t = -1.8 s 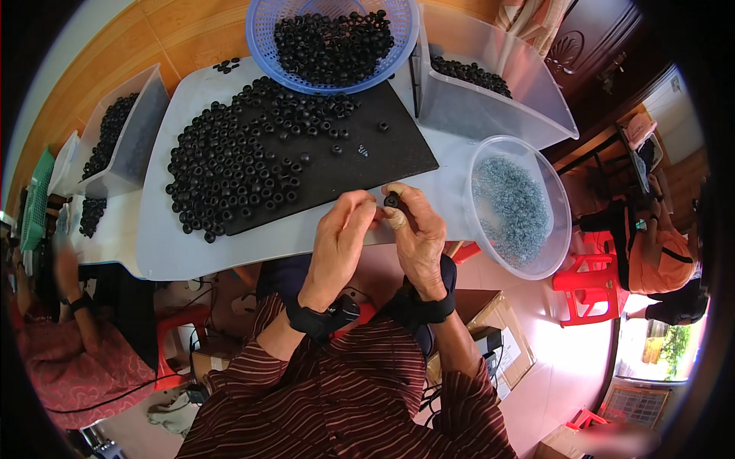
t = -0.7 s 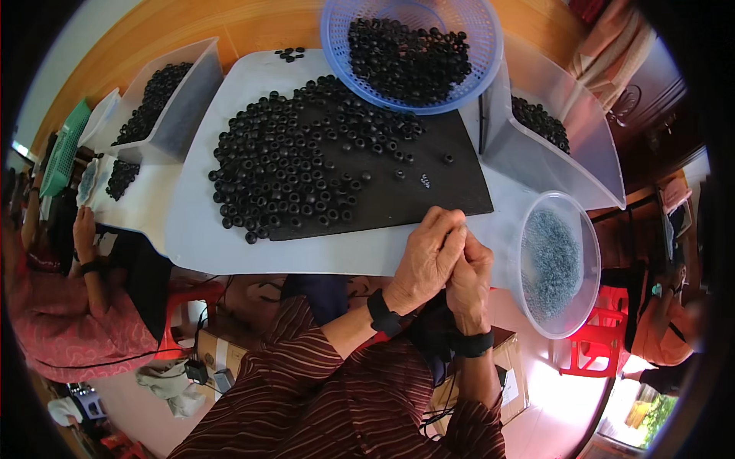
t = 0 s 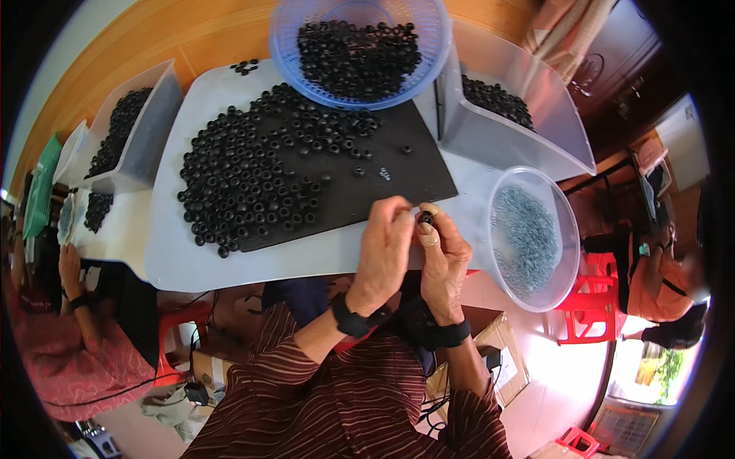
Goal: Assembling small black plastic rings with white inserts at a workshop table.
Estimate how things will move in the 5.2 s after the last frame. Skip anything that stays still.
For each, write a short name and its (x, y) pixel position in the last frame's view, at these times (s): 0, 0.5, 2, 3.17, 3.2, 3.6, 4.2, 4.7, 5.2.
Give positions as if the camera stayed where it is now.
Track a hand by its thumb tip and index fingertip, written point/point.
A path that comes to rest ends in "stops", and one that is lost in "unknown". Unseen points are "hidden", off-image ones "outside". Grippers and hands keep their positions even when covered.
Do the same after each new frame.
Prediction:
black plastic ring: (426, 218) (415, 225) (406, 233) (416, 231) (416, 231) (438, 197) hidden hidden hidden
black plastic ring: (407, 149) (407, 149) (407, 149) (407, 149) (407, 149) (407, 149) (407, 149) (386, 205) (384, 215)
left hand: (405, 216)/(406, 209) (406, 219)/(421, 227) (402, 231)/(409, 229) (407, 221)/(403, 241) (407, 222)/(403, 241) (382, 218)/(394, 236) (380, 224)/(391, 237) (372, 210)/(384, 213) (376, 219)/(392, 214)
right hand: (423, 227)/(423, 207) (409, 237)/(415, 210) (415, 233)/(412, 225) (411, 237)/(414, 217) (411, 237)/(415, 216) (426, 210)/(434, 184) (420, 143)/(417, 134) (394, 212)/(386, 185) (399, 172)/(395, 163)

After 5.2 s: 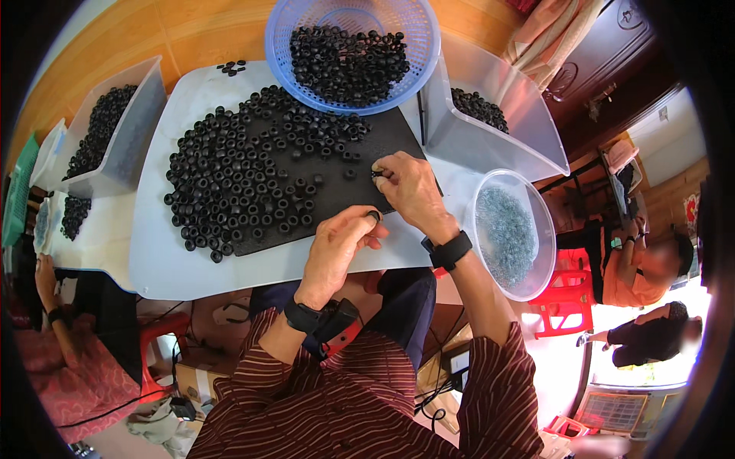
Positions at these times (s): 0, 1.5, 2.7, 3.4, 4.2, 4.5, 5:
black plastic ring: (373, 216) (366, 209) (365, 210) (376, 219) (386, 225) (390, 231) (388, 231)
left hand: (367, 219)/(381, 215) (358, 213)/(374, 210) (357, 213)/(374, 205) (366, 216)/(380, 212) (384, 231)/(389, 225) (388, 241)/(392, 230) (387, 242)/(390, 231)
right hand: (384, 175)/(380, 166) (390, 172)/(387, 167) (377, 213)/(373, 202) (380, 230)/(375, 205) (390, 156)/(384, 146) (362, 132)/(350, 119) (349, 130)/(341, 125)

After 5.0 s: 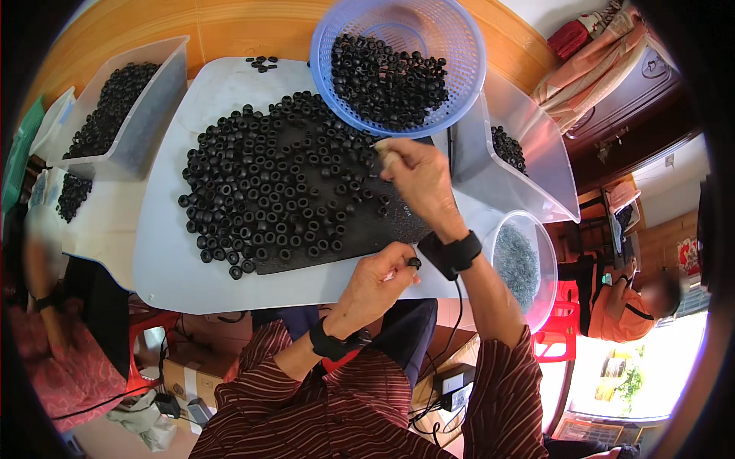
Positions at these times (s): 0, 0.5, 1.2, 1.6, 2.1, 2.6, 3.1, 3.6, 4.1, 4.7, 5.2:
black plastic ring: (413, 263) (414, 265) (402, 253) (402, 252) (403, 251) (402, 250) (404, 252) (405, 256) (404, 252) (404, 260) (406, 263)
left hand: (410, 272)/(414, 262) (411, 274)/(415, 263) (403, 260)/(407, 252) (399, 257)/(406, 248) (402, 257)/(405, 247) (402, 255)/(408, 248) (400, 255)/(408, 252) (397, 259)/(403, 257) (398, 258)/(404, 255) (399, 267)/(407, 260) (403, 267)/(410, 264)
right hand: (388, 155)/(380, 148) (400, 162)/(395, 153) (432, 221)/(427, 216) (423, 248)/(416, 238) (419, 246)/(415, 236) (415, 251)/(411, 235) (406, 270)/(412, 239) (402, 266)/(411, 245) (406, 266)/(409, 243) (413, 264)/(409, 254) (413, 264)/(410, 252)

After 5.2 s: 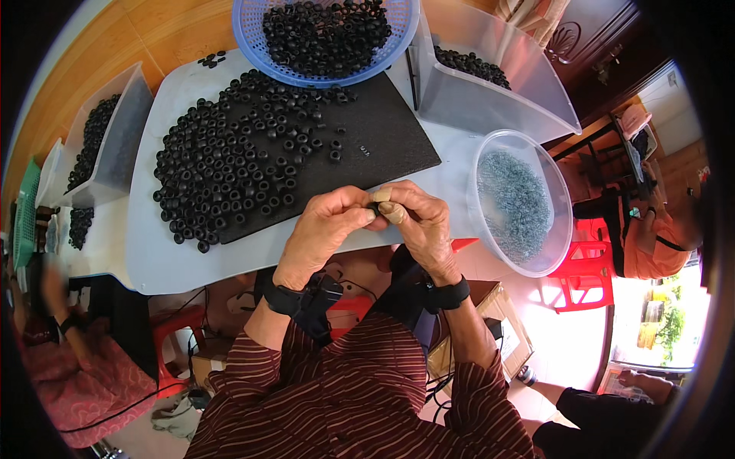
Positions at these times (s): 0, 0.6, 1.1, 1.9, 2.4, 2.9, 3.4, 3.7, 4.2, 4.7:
black plastic ring: (373, 208) (371, 204) (371, 205) (368, 204) (368, 209) (374, 229) (382, 234) (382, 219) (379, 212) (382, 207)
small black plastic cap: hidden (378, 198) (377, 199) (374, 200) hidden hidden hidden (388, 214) (384, 207) (387, 203)
left hand: (369, 212)/(380, 208) (371, 212)/(374, 205) (371, 213)/(373, 207) (366, 212)/(371, 205) (365, 216)/(373, 209) (367, 229)/(381, 229) (377, 234)/(387, 235) (378, 226)/(386, 221) (376, 217)/(380, 215) (377, 214)/(381, 212)
right hand: (380, 207)/(376, 195) (385, 199)/(380, 192) (382, 203)/(375, 198) (382, 197)/(384, 211) (375, 200)/(384, 212) (376, 220)/(396, 224) (385, 226)/(391, 226) (394, 208)/(395, 217) (378, 228)/(379, 193) (378, 224)/(381, 191)

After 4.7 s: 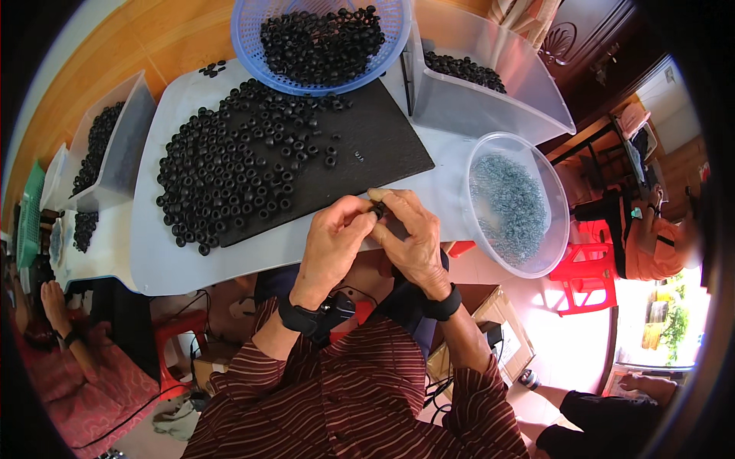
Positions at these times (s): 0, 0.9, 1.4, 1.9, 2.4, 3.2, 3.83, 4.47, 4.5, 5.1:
black plastic ring: (377, 210) (362, 212) (366, 217) (371, 229) (377, 213) (368, 205) (377, 208) stops
left hand: (371, 216)/(376, 215) (366, 220)/(366, 211) (360, 215)/(369, 217) (363, 223)/(378, 235) (376, 216)/(385, 219) (369, 215)/(370, 202) (376, 219)/(374, 199) (384, 223)/(379, 202) (383, 223)/(378, 202) (369, 210)/(377, 215)
right hand: (373, 227)/(375, 194) (370, 211)/(377, 219) (372, 206)/(376, 229) (375, 215)/(388, 232) (395, 201)/(395, 219) (396, 212)/(388, 192) (394, 212)/(386, 203) (389, 211)/(384, 205) stops

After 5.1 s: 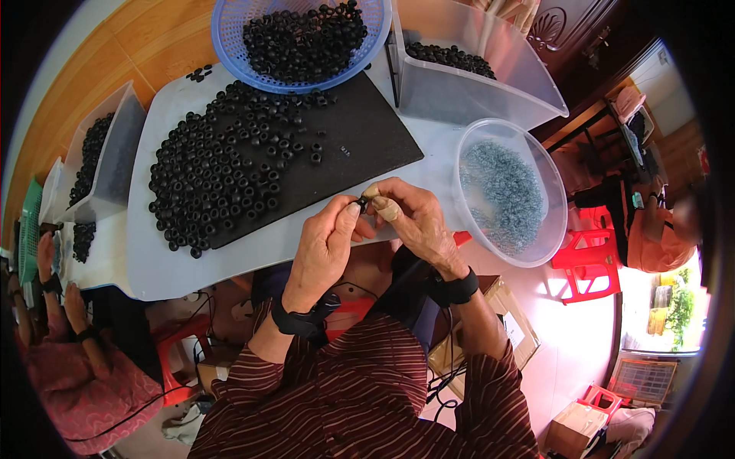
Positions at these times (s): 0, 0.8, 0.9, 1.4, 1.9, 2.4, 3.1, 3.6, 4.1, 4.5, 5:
left hand: (356, 204)/(366, 210) (357, 201)/(361, 212) (358, 201)/(361, 212) (354, 202)/(362, 217) (356, 207)/(364, 225) (355, 201)/(366, 218) (356, 202)/(366, 215) stops
right hand: (377, 203)/(371, 197) (363, 183)/(367, 218) (361, 184)/(363, 214) (363, 192)/(366, 217) (363, 199)/(369, 221) (366, 194)/(371, 199) (378, 200)/(367, 193) (374, 207)/(369, 194) (367, 222)/(366, 190) (361, 221)/(362, 193) (375, 206)/(367, 198)

